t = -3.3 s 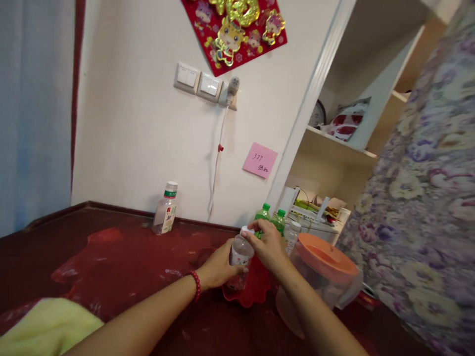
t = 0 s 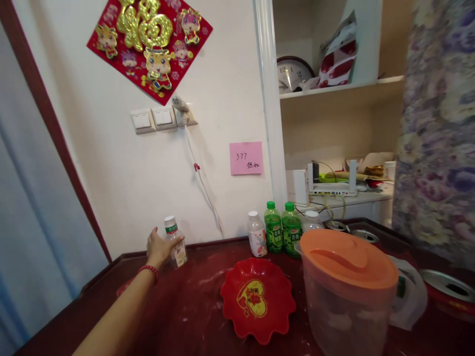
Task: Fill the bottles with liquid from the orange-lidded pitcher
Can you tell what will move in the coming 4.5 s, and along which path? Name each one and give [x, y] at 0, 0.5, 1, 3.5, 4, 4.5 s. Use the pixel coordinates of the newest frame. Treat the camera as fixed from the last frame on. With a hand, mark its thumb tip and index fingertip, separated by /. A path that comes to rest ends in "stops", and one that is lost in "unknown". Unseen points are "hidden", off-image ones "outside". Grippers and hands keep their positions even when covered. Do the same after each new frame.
clear bottle with green neck band and cream label: [176, 245] [183, 231] [211, 284] [250, 271] [252, 273] hidden
white bottle cap: [169, 221] [179, 208] [243, 288] hidden hidden hidden
left hand: [182, 234]/[159, 226] [192, 235]/[182, 226] [195, 285]/[212, 260] [262, 279]/[250, 253] [261, 288]/[259, 263] unknown

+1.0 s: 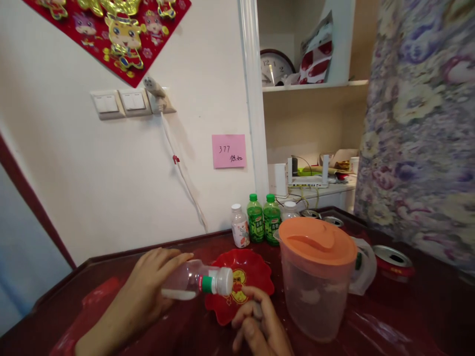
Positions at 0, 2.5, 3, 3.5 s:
clear bottle with green neck band and cream label: [191, 281] [233, 264] [234, 265] hidden
left hand: [174, 284]/[193, 256] [243, 270]/[232, 246] [242, 279]/[241, 255] unknown

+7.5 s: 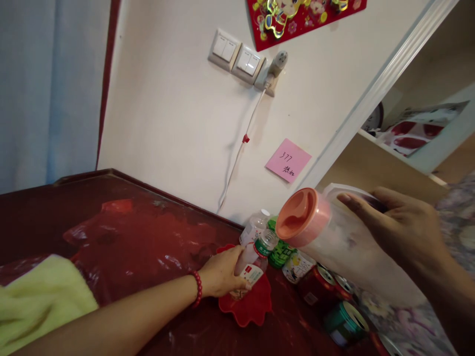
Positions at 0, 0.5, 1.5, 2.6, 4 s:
right hand: [342, 196]/[378, 221] [339, 195]/[367, 215] [340, 195]/[372, 217] [338, 195]/[372, 218] [332, 194]/[357, 211]

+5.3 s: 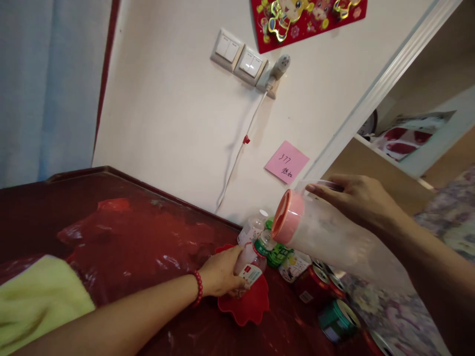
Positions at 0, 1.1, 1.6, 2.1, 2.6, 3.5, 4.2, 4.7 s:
white bottle cap: hidden hidden outside outside [258, 310] [271, 235] stops
clear pitcher with orange lid: [338, 241] [324, 300] [328, 310] stops
left hand: [245, 288]/[245, 259] [250, 277]/[253, 249] [253, 277]/[252, 249] [250, 282]/[251, 252] [249, 284]/[250, 257] [246, 285]/[250, 257] stops
right hand: [307, 185]/[324, 197] [387, 307]/[374, 329] [401, 352]/[385, 343] outside [255, 325]/[246, 302] [272, 236]/[266, 230] [269, 235]/[267, 232] [277, 232]/[270, 228]

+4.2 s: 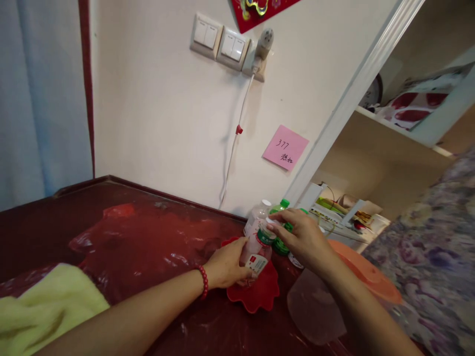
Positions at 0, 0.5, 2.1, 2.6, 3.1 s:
clear bottle with green neck band and cream label: [257, 254] [257, 253] [246, 204] [247, 209] [249, 210]
white bottle cap: [269, 224] [269, 225] [249, 171] [252, 186] [254, 187]
left hand: [251, 275]/[252, 247] [252, 275]/[253, 248] [254, 217]/[244, 202] [256, 219]/[248, 210] [253, 215]/[241, 198]

